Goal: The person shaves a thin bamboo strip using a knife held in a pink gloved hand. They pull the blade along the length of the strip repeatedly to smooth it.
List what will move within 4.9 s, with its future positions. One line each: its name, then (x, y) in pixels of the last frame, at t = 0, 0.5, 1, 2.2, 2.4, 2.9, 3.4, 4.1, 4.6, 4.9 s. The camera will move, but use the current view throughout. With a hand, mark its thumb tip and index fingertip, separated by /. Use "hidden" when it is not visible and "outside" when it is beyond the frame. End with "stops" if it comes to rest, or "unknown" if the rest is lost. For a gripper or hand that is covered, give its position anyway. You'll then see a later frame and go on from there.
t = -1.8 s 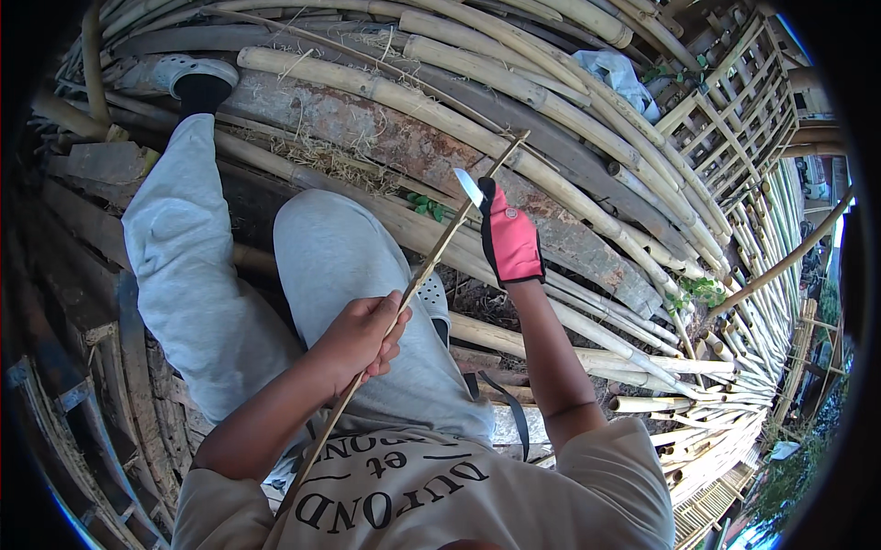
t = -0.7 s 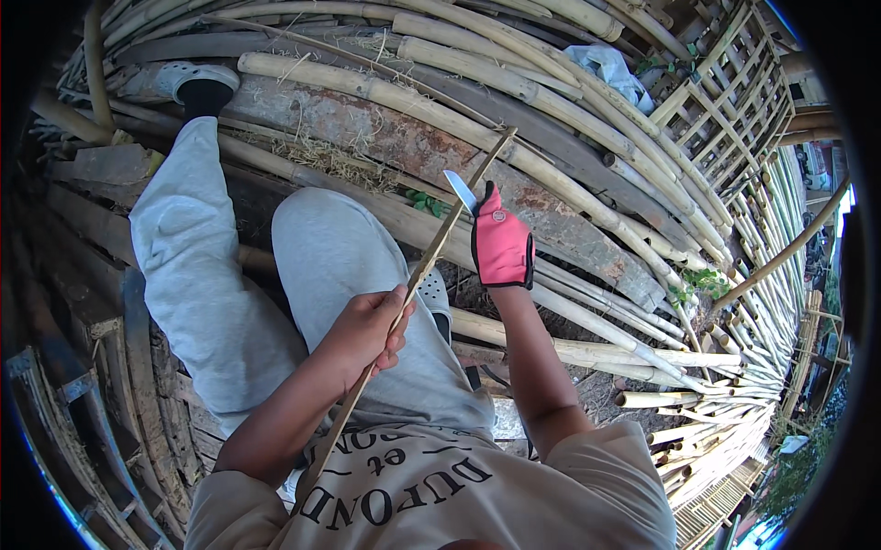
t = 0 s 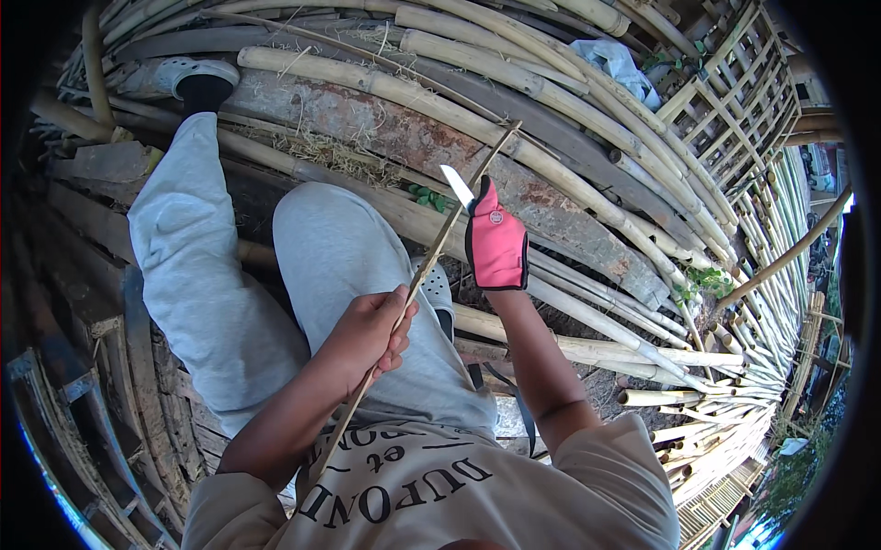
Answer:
small knife with pink handle: (469, 202) (450, 231) (453, 223) (454, 205) (454, 214) (444, 211) (421, 232) (437, 216) (447, 210) (454, 210)
right hand: (477, 207)/(485, 178) (449, 218)/(433, 218) (455, 225)/(458, 235) (453, 216)/(447, 222) (457, 222)/(450, 231) (451, 222)/(442, 207) (440, 244)/(413, 218) (457, 225)/(428, 201) (464, 223)/(440, 200) (470, 228)/(448, 195)

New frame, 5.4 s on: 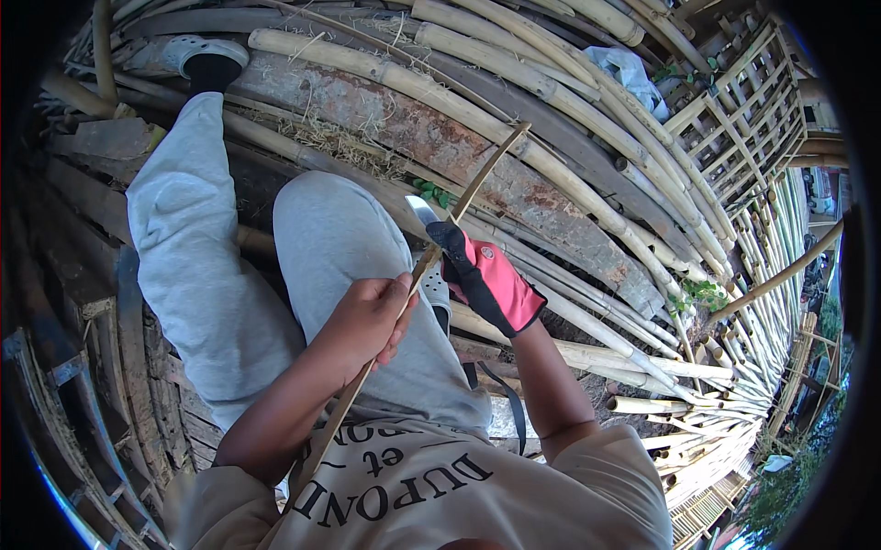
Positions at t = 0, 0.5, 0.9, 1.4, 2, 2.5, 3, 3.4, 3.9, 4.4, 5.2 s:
small knife with pink handle: (435, 228) (445, 229) (433, 234) (446, 243) (578, 194) (619, 212) (450, 209) (479, 182) (469, 197) (439, 230) (454, 216)
right hand: (444, 253)/(447, 257) (450, 241)/(459, 276) (442, 252)/(435, 230) (449, 231)/(464, 277) (587, 179)/(577, 214) (644, 180)/(603, 205) (455, 219)/(449, 212) (494, 197)/(484, 180) (486, 216)/(470, 192) (444, 235)/(446, 255) (446, 242)/(438, 221)

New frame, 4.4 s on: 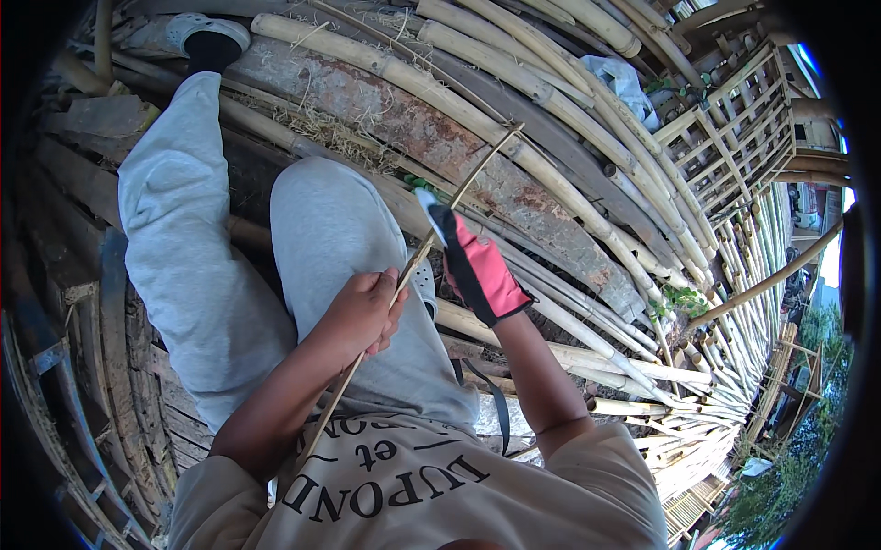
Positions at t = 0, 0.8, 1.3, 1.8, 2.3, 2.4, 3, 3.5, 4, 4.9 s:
thin bamboo strip: (409, 268) (410, 272) (405, 272) (409, 269) (416, 278) (416, 278) (414, 275) (328, 235) (288, 231) (234, 255)
small knife with pink handle: (436, 223) (451, 210) (421, 234) (420, 230) (428, 225) (428, 225) (445, 258) (504, 206) (509, 187) (365, 174)
left hand: (396, 263)/(403, 297) (395, 268)/(402, 302) (394, 266)/(402, 302) (391, 269)/(398, 306) (403, 271)/(408, 305) (403, 270)/(408, 305) (403, 270)/(408, 304) (316, 226)/(331, 262) (268, 226)/(283, 260) (226, 252)/(240, 284)
right hand: (443, 228)/(441, 248) (442, 236)/(434, 215) (446, 229)/(441, 212) (436, 240)/(437, 200) (437, 253)/(415, 220) (438, 251)/(417, 224) (455, 268)/(465, 290) (502, 209)/(486, 206) (472, 182)/(463, 176) (369, 172)/(343, 167)

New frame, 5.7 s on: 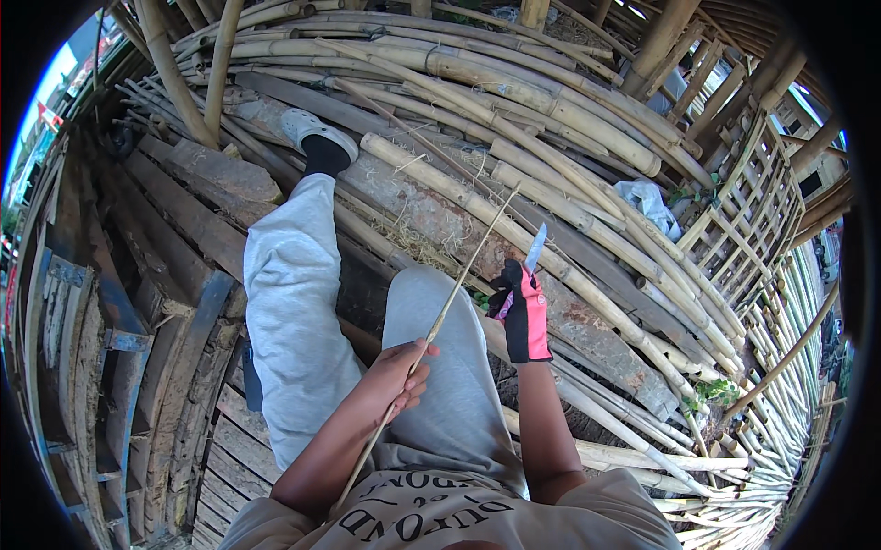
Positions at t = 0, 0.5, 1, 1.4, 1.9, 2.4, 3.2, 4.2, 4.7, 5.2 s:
thin bamboo strip: (428, 340) (449, 346) (456, 348) (455, 342) (458, 341) (457, 341) (477, 329) stops
small knife with pink handle: (530, 267) (489, 277) (483, 287) (485, 282) (489, 281) (517, 269) (504, 282) (492, 290) stops
left hand: (421, 337)/(435, 356) (439, 333)/(457, 362) (467, 334)/(466, 352) (466, 329)/(466, 347) (466, 328)/(467, 345) (468, 327)/(468, 346) (484, 310)/(489, 331) stops
right hand: (512, 266)/(501, 267) (475, 282)/(473, 287) (479, 297)/(472, 302) (482, 290)/(473, 294) (485, 288)/(474, 291) (511, 285)/(507, 284) (514, 300)/(504, 281) (509, 300)/(498, 280) (506, 305)/(495, 279) (496, 288)/(513, 311)

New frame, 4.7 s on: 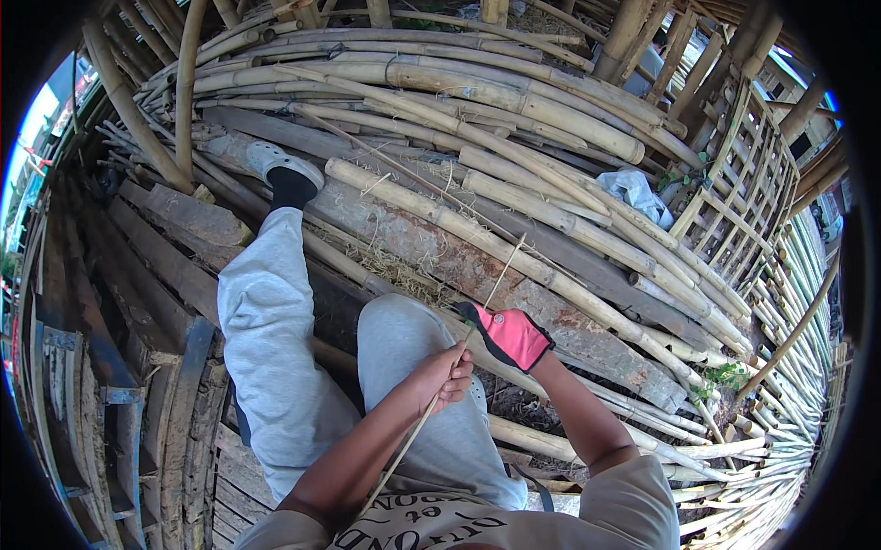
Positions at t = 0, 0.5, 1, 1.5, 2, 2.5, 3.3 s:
thin bamboo strip: (458, 355) (456, 357) (453, 355) (452, 355) (471, 361) (470, 349) (477, 353)
small knife with pink handle: (465, 312) (461, 315) (459, 313) (458, 315) (546, 261) (483, 299) (547, 262)
right hand: (483, 327)/(469, 300) (468, 312)/(491, 331) (461, 313)/(479, 323) (458, 314)/(477, 320) (545, 257)/(564, 275) (489, 292)/(508, 315) (549, 257)/(562, 279)

